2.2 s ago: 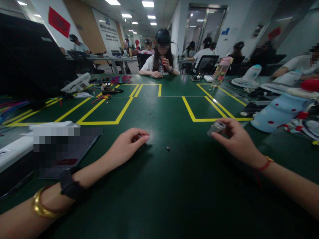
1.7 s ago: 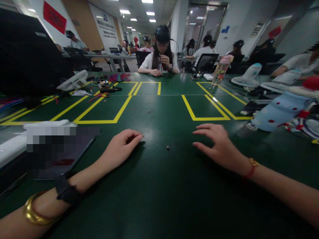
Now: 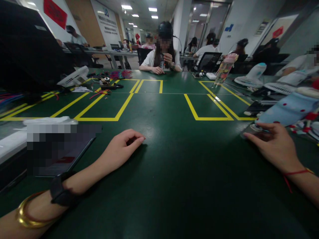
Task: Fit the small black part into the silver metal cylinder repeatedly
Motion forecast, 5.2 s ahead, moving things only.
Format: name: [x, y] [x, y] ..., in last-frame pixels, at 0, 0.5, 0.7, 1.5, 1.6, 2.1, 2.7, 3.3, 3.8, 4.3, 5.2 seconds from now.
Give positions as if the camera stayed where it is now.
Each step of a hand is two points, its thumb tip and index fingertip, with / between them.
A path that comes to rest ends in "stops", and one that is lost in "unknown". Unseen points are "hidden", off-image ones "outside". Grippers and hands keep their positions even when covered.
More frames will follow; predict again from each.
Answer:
silver metal cylinder: [249, 131] [181, 139] [177, 141] [179, 143] [180, 142] [180, 142] [253, 128] [253, 132] stops
small black part: hidden [183, 134] [177, 137] [177, 131] [170, 132] [173, 147] [171, 148] hidden hidden hidden hidden
left hand: [144, 139]/[144, 140] [143, 138]/[143, 140] [148, 138]/[148, 138] [175, 133]/[175, 133] [172, 135]/[171, 134] [174, 150]/[172, 146] [143, 138]/[141, 133] [145, 141]/[143, 136] [146, 142]/[144, 138] stops
right hand: [245, 134]/[255, 125] [182, 147]/[181, 132] [177, 150]/[174, 135] [178, 153]/[176, 138] [179, 152]/[177, 138] [179, 152]/[176, 136] [244, 133]/[251, 124] [173, 153]/[170, 145] [260, 126]/[259, 124] [266, 127]/[267, 125] [258, 135]/[263, 126]

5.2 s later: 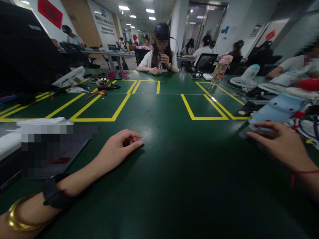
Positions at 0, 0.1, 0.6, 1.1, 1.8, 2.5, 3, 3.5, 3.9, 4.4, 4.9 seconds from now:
silver metal cylinder: [246, 130] [245, 129] [175, 141] [175, 142] [174, 141] [246, 129] [245, 129] [245, 129] [245, 129] [245, 129] [232, 129]
small black part: hidden hidden [176, 136] [176, 138] [169, 145] [168, 146] [168, 146] hidden hidden hidden hidden
left hand: [142, 143]/[141, 138] [143, 142]/[142, 138] [143, 143]/[141, 138] [174, 138]/[177, 136] [168, 146]/[168, 145] [139, 137]/[139, 138] [143, 139]/[141, 142] stops
right hand: [251, 133]/[256, 125] [246, 133]/[252, 124] [177, 148]/[174, 136] [175, 151]/[177, 132] [176, 151]/[174, 133] [239, 133]/[247, 122] [175, 152]/[171, 143] [248, 124]/[248, 122] [252, 123]/[255, 123] [255, 124]/[256, 124] [231, 131]/[234, 121]

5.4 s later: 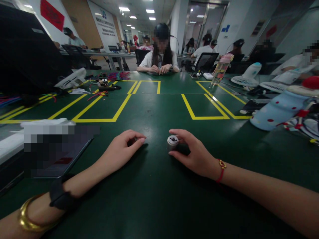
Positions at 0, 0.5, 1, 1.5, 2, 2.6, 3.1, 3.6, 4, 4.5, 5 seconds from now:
silver metal cylinder: [172, 143] [173, 143] [176, 143] [175, 143] [246, 123] [249, 128] [249, 128] [249, 128] [248, 127] [172, 144] [174, 144]
small black part: [173, 139] [170, 133] [169, 144] [169, 149] [168, 149] [168, 149] hidden hidden hidden hidden [176, 135]
left hand: [146, 140]/[146, 139] [170, 134]/[171, 135] [168, 143]/[168, 142] [169, 150]/[170, 148] [143, 137]/[144, 137] [142, 138]/[143, 139] [143, 139]/[144, 141] [143, 140]/[144, 142] [143, 140]/[145, 141] [143, 141]/[144, 141] [174, 136]/[175, 135]
right hand: [174, 154]/[171, 133] [175, 153]/[173, 137] [177, 152]/[176, 138] [177, 153]/[175, 139] [236, 126]/[246, 118] [170, 152]/[168, 146] [257, 118]/[259, 119] [259, 123]/[263, 122] [249, 127]/[255, 121] [175, 153]/[172, 137] [176, 154]/[175, 136]

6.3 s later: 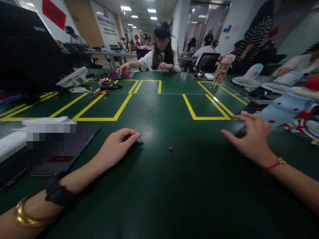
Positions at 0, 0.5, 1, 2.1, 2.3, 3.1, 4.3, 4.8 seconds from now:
silver metal cylinder: [241, 131] [241, 131] [241, 131] [241, 131] [241, 131] [175, 143] [179, 143] [254, 128]
small black part: [170, 148] hidden hidden hidden hidden [177, 139] [171, 148] [170, 149]
left hand: [141, 135]/[139, 137] [141, 137]/[140, 140] [142, 138]/[140, 141] [143, 139]/[141, 142] [142, 139]/[141, 141] [143, 141]/[142, 143] [170, 148]/[171, 147] [141, 141]/[142, 140]
right hand: [222, 134]/[230, 119] [218, 122]/[217, 121] [260, 121]/[261, 120] [257, 123]/[258, 121] [257, 123]/[258, 118] [178, 152]/[176, 138] [180, 151]/[180, 136] [248, 131]/[258, 122]

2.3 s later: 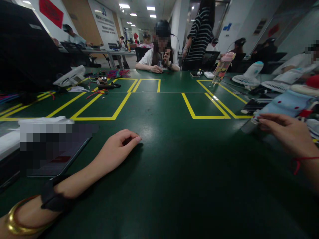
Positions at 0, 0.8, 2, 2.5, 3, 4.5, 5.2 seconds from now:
silver metal cylinder: [250, 125] [175, 143] [179, 142] [255, 127] [251, 128] [251, 128] [179, 142]
small black part: hidden [177, 138] [171, 148] [170, 149] [169, 149] hidden hidden
left hand: [141, 138]/[140, 141] [142, 140]/[142, 142] [169, 147]/[171, 147] [141, 140]/[141, 139] [141, 141]/[140, 143] [142, 143]/[142, 147] [142, 144]/[142, 147]
right hand: [258, 122]/[259, 117] [177, 152]/[176, 137] [180, 150]/[180, 136] [249, 130]/[259, 121] [172, 151]/[169, 146] [262, 124]/[264, 124] [183, 149]/[180, 134]

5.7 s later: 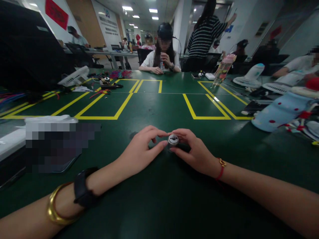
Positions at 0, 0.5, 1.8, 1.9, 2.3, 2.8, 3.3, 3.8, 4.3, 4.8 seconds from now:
silver metal cylinder: [173, 141] [174, 143] [244, 131] [248, 130] [248, 130] [248, 130] [248, 130] [248, 130] [190, 139] [173, 143]
small black part: [173, 137] [172, 132] [167, 150] [167, 150] hidden hidden hidden hidden [194, 134] [175, 138]
left hand: [165, 141]/[169, 137] [170, 133]/[170, 133] [147, 138]/[147, 142] [147, 139]/[147, 143] [148, 141]/[148, 145] [149, 143]/[149, 147] unknown
right hand: [174, 151]/[172, 133] [174, 153]/[172, 137] [216, 137]/[221, 124] [191, 148]/[188, 136] [218, 123]/[216, 121] [260, 124]/[262, 123] [256, 124]/[261, 123] [255, 129]/[259, 124] [195, 148]/[197, 132] [173, 156]/[178, 133]

